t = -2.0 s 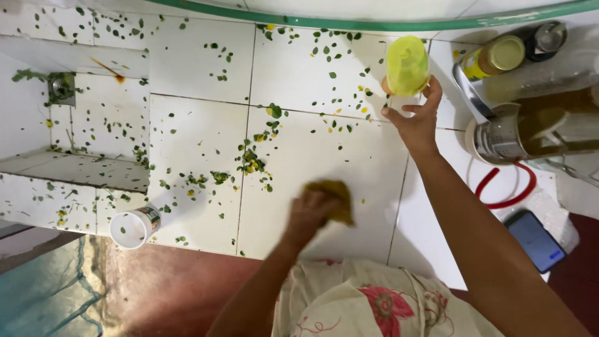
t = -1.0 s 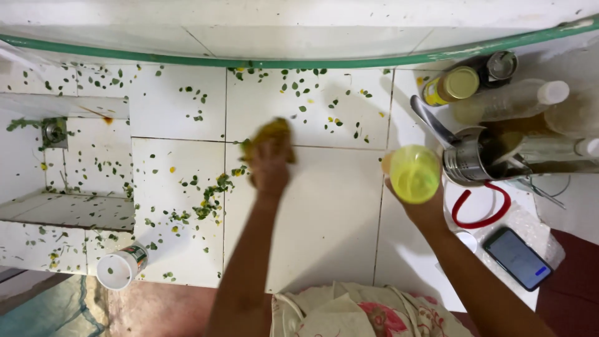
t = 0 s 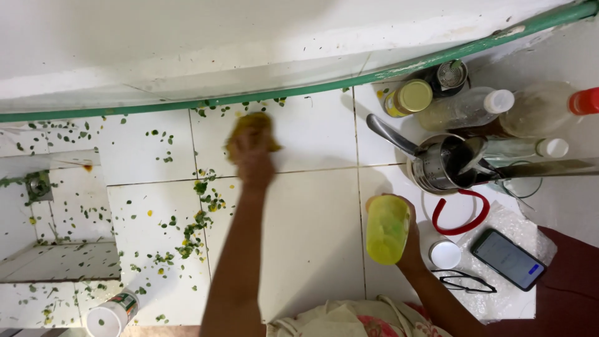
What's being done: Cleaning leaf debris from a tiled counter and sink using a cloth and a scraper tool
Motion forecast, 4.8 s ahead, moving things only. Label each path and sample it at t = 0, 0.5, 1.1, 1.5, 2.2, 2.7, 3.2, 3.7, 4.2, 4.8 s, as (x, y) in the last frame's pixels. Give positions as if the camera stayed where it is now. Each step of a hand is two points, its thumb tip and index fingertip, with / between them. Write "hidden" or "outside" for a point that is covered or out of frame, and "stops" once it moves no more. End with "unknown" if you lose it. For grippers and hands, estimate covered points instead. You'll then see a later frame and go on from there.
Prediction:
mustard yellow cloth: (252, 135) (315, 152) (291, 130) (343, 126) (355, 133) (370, 105) (298, 114) (210, 122) (248, 148) (329, 126)
yellow-green bottle with orange cap: (387, 228) (388, 207) stops
yellow-labelled jar with gold lid: (407, 98) (407, 98) (407, 98) (397, 98) (410, 124) (413, 122) (395, 106) (388, 100) (397, 98) (397, 98)
left hand: (266, 139)/(267, 129) (319, 168)/(331, 151) (286, 146)/(300, 125) (341, 147)/(352, 132) (368, 155)/(391, 143) (402, 123)/(409, 97) (308, 121)/(319, 97) (221, 150)/(218, 128) (263, 170)/(263, 142) (346, 132)/(353, 112)
right hand: (379, 221)/(400, 192) (381, 206)/(400, 175) (452, 199)/(439, 188) (412, 116)/(406, 89) (425, 144)/(417, 113) (429, 146)/(422, 113) (409, 125)/(405, 91) (393, 117)/(394, 85) (417, 142)/(405, 117) (378, 227)/(421, 195)

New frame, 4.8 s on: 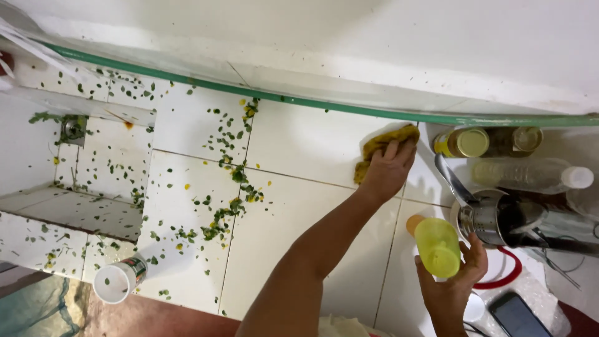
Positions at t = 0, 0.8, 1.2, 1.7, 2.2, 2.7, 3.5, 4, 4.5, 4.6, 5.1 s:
mustard yellow cloth: (385, 150) (350, 181) (269, 142) (302, 228) (298, 228) (217, 168) (164, 230) outside outside outside outside
yellow-green bottle with orange cap: (436, 245) (408, 196) (408, 153) (393, 151) (415, 140) (415, 128) (399, 127) stops
left hand: (400, 160)/(412, 144) (364, 203)/(369, 184) (279, 163)/(287, 141) (304, 246)/(318, 222) (310, 240)/(319, 228) (226, 186)/(232, 164) (157, 225)/(145, 217) outside outside outside outside
right hand: (418, 258)/(475, 240) (388, 198)/(427, 187) (382, 157)/(429, 148) (370, 167)/(415, 157) (389, 147)/(432, 150) (383, 142)/(432, 147) outside/(384, 329) outside outside outside outside

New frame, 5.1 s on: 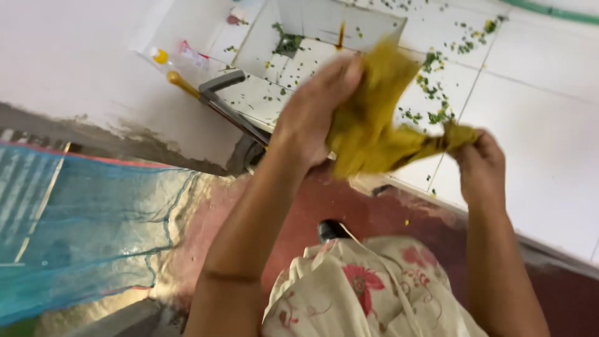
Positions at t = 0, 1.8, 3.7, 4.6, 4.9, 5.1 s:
mustard yellow cloth: (384, 117) (420, 81) outside (490, 78) (436, 72) (390, 57)
white plastic tub with printed label: hidden (293, 84) (337, 61) (332, 60) (324, 61) (325, 55)
left hand: (362, 72)/(378, 57) (298, 103)/(308, 71) (344, 75)/(349, 50) (336, 76)/(344, 47) (329, 77)/(336, 48) (330, 71)/(337, 40)
right hand: (456, 150)/(458, 139) (429, 81)/(432, 72) outside (500, 66)/(516, 64) (414, 68)/(425, 57) (374, 50)/(364, 43)

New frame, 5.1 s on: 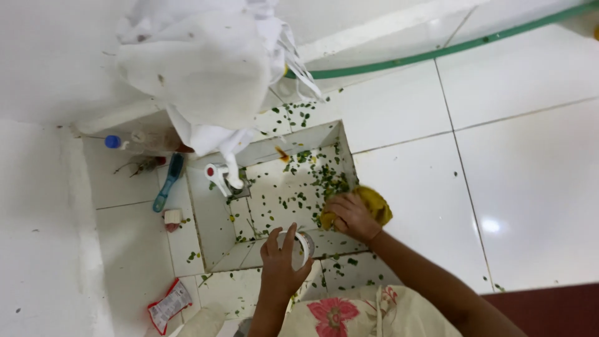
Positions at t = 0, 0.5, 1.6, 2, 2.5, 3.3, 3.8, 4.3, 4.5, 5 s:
mustard yellow cloth: (360, 208) (460, 179) (402, 182) (430, 224) (500, 266) (421, 242) (390, 287) (303, 245) (334, 271) (312, 292)
white plastic tub with printed label: (295, 249) (291, 239) (323, 278) (313, 280) (307, 283) (236, 316) outside outside outside outside
left hand: (311, 257)/(295, 225) (308, 247)/(293, 215) (338, 287)/(318, 251) (329, 292)/(310, 258) (322, 298)/(310, 262) (256, 314)/(223, 299) outside outside outside outside
right hand: (339, 208)/(324, 209) (492, 174)/(493, 164) (396, 180)/(385, 173) (446, 235)/(436, 221) (483, 282)/(491, 263) (438, 240)/(427, 230) (399, 314)/(381, 317) (304, 249)/(294, 242) (339, 282)/(327, 278) (321, 316)/(302, 326)

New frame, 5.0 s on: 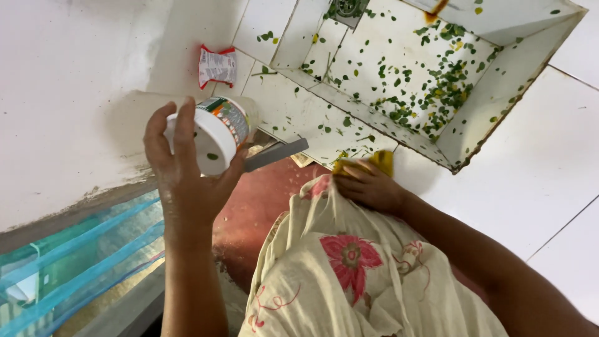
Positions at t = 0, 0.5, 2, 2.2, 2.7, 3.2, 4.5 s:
mustard yellow cloth: (365, 166) (404, 61) (310, 114) (309, 111) (312, 119) (281, 50) (291, 26)
white plastic tub with printed label: (212, 134) (187, 128) (159, 125) (160, 116) (242, 107) hidden hidden
clear bottle with yellow and white cap: (239, 112) (239, 112) (239, 112) (222, 100) (298, 83) (239, 57) (173, 116)
left hand: (242, 141)/(190, 105) (218, 139)/(157, 98) (199, 124)/(175, 94) (205, 118)/(178, 78) (254, 119)/(251, 79) (225, 84)/(194, 20) (169, 100)/(164, 63)
right hand: (354, 191)/(335, 186) (394, 71)/(383, 57) (283, 144)/(266, 139) (279, 143)/(263, 139) (281, 111)/(288, 99) (258, 81)/(242, 6) (277, 40)/(271, 22)

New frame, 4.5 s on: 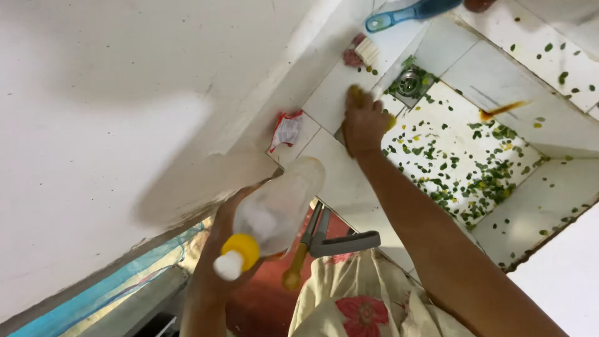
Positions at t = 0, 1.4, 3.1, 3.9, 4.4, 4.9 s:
mustard yellow cloth: (365, 110) (508, 274) (526, 273) outside (531, 131) outside
white plastic tub with printed label: hidden (330, 121) (334, 169) hidden hidden hidden
clear bottle with yellow and white cap: (271, 213) (329, 63) (337, 71) stops
left hand: (282, 209)/(277, 162) (348, 87)/(299, 62) (344, 185)/(349, 145) (412, 170)/(413, 144) (449, 172)/(456, 151) (506, 116)/(518, 87)
right hand: (347, 119)/(347, 103) (510, 270)/(526, 253) (530, 268)/(548, 252) outside (528, 125)/(512, 111) outside

